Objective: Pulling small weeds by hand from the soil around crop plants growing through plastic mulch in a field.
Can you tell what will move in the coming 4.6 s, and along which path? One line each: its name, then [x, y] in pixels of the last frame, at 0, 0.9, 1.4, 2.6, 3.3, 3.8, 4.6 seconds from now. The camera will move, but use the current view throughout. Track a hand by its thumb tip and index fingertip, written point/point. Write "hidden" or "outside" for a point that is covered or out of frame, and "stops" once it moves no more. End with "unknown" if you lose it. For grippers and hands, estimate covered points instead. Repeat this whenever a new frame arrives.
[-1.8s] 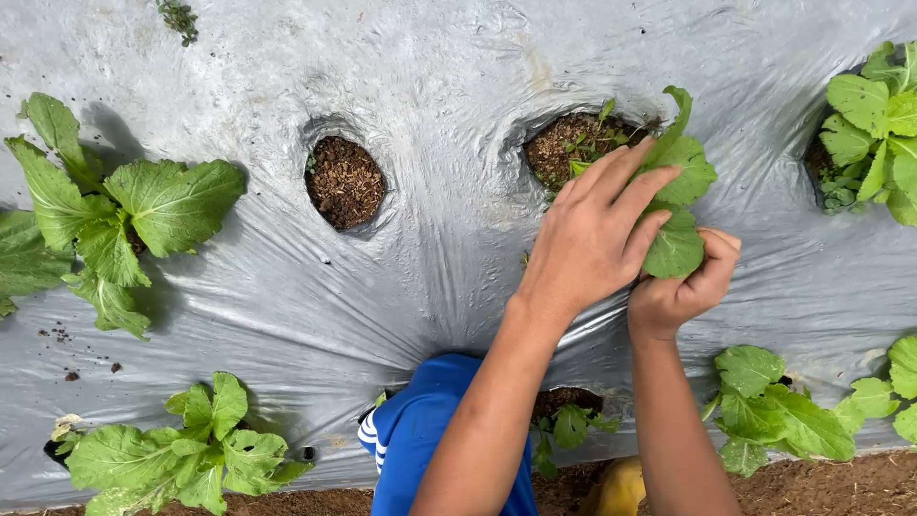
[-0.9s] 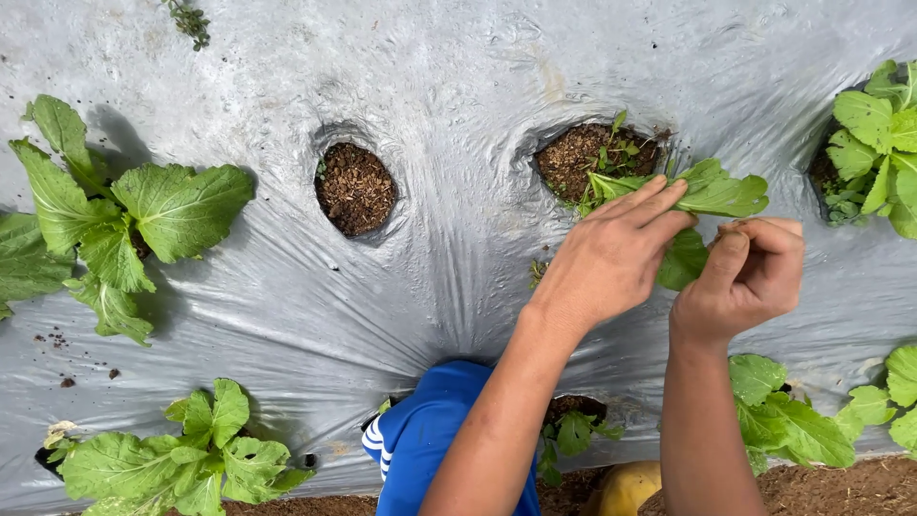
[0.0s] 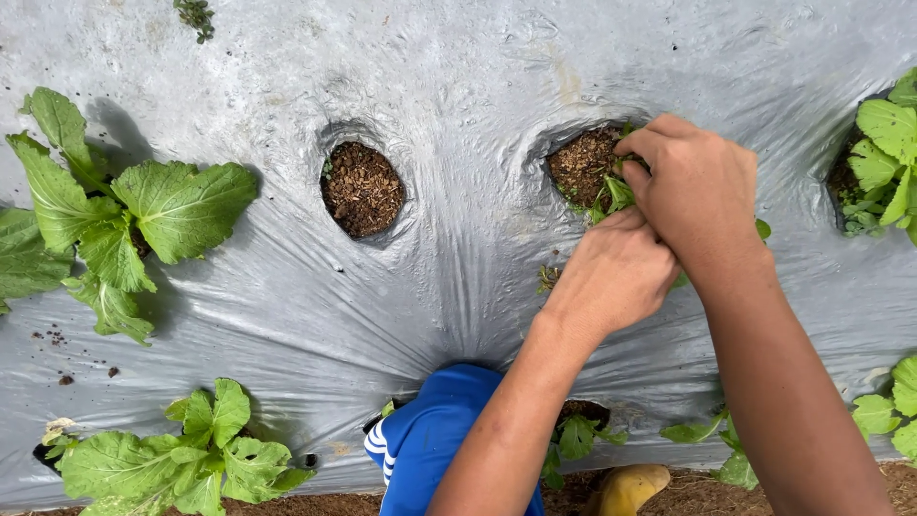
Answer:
small bunch of thin weeds: [625, 133] hidden hidden [662, 141] [547, 283] stops
left hand: [664, 256]/[653, 263] [668, 257]/[648, 259] [689, 262]/[652, 259] [672, 262]/[670, 246] [734, 260]/[731, 199] [710, 265]/[716, 202] [714, 285]/[733, 231]
right hand: [631, 160]/[625, 150] [652, 155]/[646, 153] [633, 181]/[634, 160] [674, 154]/[674, 147] [570, 285]/[546, 245] [604, 210]/[589, 194] [675, 193]/[690, 185]

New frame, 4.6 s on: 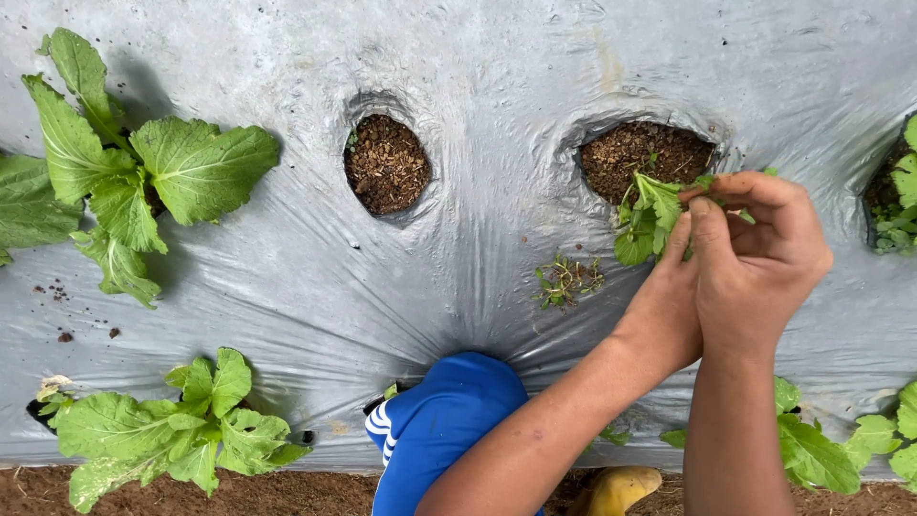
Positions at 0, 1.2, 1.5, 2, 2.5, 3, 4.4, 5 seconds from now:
left hand: [731, 296]/[757, 242] [709, 294]/[733, 266] [712, 297]/[747, 268] [718, 299]/[743, 261] [704, 298]/[720, 274] [711, 302]/[733, 272] [737, 277]/[785, 239] [653, 188]/[639, 117]
right hand: [707, 197]/[725, 190] [672, 175]/[643, 164] [665, 172]/[643, 156] [671, 165]/[658, 148] [655, 176]/[654, 159] [672, 169]/[662, 154] [586, 292]/[565, 234] [731, 263]/[729, 250]

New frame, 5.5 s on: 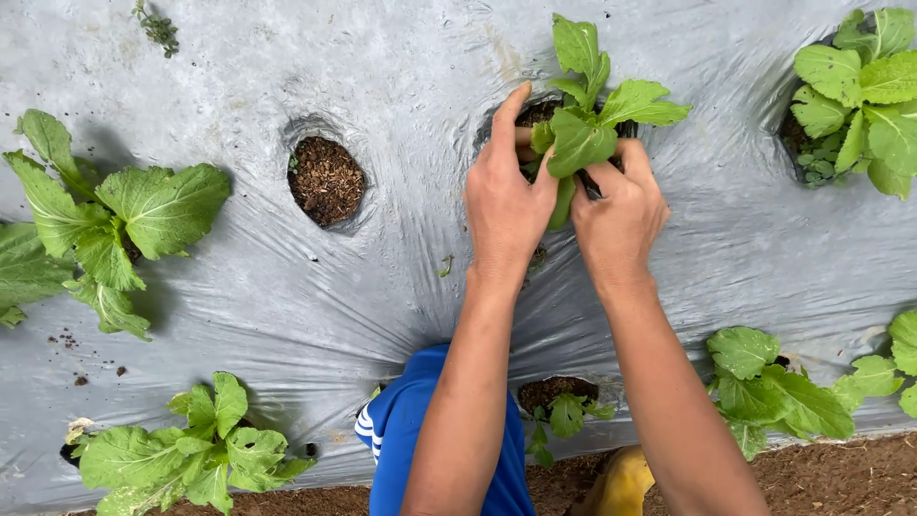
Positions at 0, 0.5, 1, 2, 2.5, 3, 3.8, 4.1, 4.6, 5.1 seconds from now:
long-stemmed weed sprig: hidden hidden hidden hidden hidden hidden [558, 228] [520, 247] hidden hidden
left hand: [559, 151]/[525, 91] [532, 161]/[524, 102] [550, 178]/[538, 108] [531, 162]/[528, 102] [531, 164]/[526, 102] [534, 166]/[528, 107] [515, 162]/[488, 104] [491, 166]/[472, 122] [501, 216]/[495, 195] [504, 194]/[508, 181]
right hand: [580, 173]/[580, 167] [567, 161]/[570, 141] [564, 150]/[569, 156] [566, 151]/[567, 135] [566, 173]/[565, 163] [574, 162]/[576, 150] [565, 239]/[566, 230] [529, 270]/[522, 248] [573, 221]/[568, 215] [590, 192]/[589, 194]

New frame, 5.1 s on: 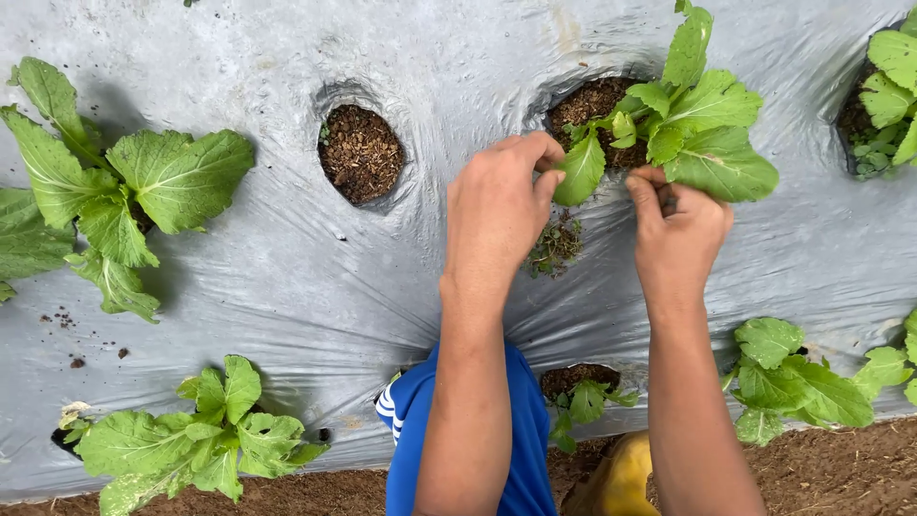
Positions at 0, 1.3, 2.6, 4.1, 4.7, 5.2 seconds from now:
leafy weed clump with root: hidden [877, 171] [877, 171] [889, 150] [900, 143] [885, 153]
left hand: [555, 175]/[562, 161] [739, 511]/[762, 479] outside [910, 106]/outside [909, 104]/outside [911, 97]/outside
right hand: [631, 177]/[631, 179] outside outside [870, 155]/[877, 148] [870, 151]/[881, 118] [856, 151]/[862, 141]

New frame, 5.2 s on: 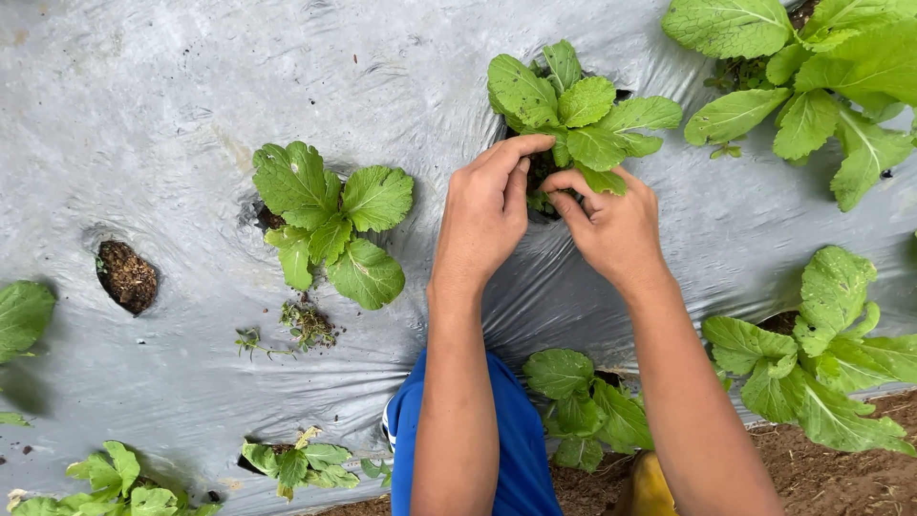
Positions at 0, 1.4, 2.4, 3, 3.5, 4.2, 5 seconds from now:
leafy weed clump with root: [542, 201] [549, 201] [551, 205] [572, 201] [559, 203] [575, 207] [588, 220]
left hand: [520, 158]/[553, 136] [509, 162]/[557, 123] [509, 164]/[552, 125] [509, 163]/[549, 124] [522, 164]/[558, 136] [555, 169]/[569, 137] [601, 165]/[611, 173]
right hand: [550, 193]/[544, 186] [544, 194]/[534, 187] [566, 196]/[552, 177] [571, 189]/[574, 177] [580, 207]/[574, 182] [581, 208]/[569, 197] [581, 201]/[573, 203]

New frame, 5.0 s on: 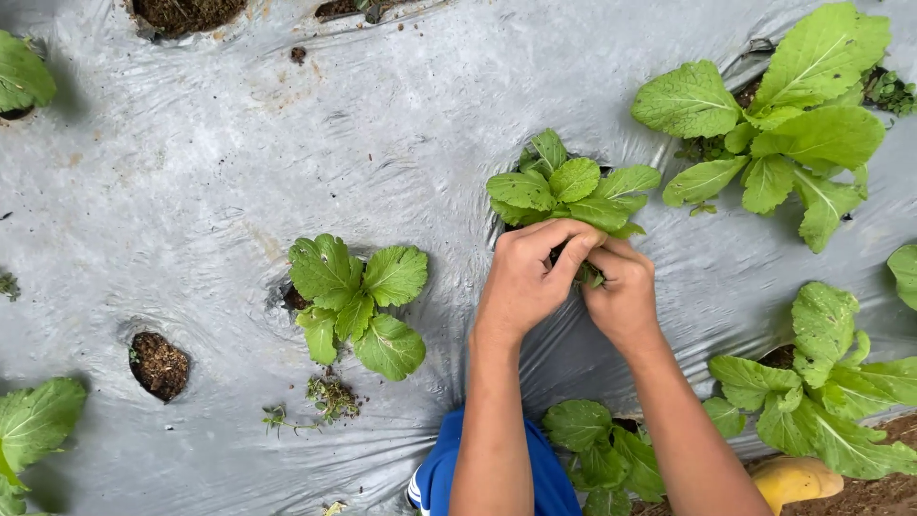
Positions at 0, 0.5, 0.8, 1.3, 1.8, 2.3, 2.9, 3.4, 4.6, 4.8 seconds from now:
leafy weed clump with root: [589, 274] [637, 301] [681, 301] [611, 284] stops
small green weed sprigs: hidden hidden hidden [572, 224] [558, 231] [614, 198] [583, 209] [605, 203] [590, 211] [628, 202]
left hand: [596, 230]/[605, 235] [566, 216]/[581, 226] [575, 220]/[579, 228] [558, 210]/[575, 193] [529, 203]/[550, 180] [536, 196]/[554, 173] [540, 199]/[553, 171] [553, 205]/[572, 185] [550, 206]/[558, 178] [551, 203]/[560, 177]
right hand: [579, 254]/[572, 256] [611, 293]/[604, 289] [684, 326]/[648, 296] [648, 311]/[641, 268] [549, 246]/[552, 232] [609, 213]/[613, 214] [580, 220]/[592, 225] [588, 217]/[600, 232] [583, 215]/[580, 215] [598, 209]/[598, 205]

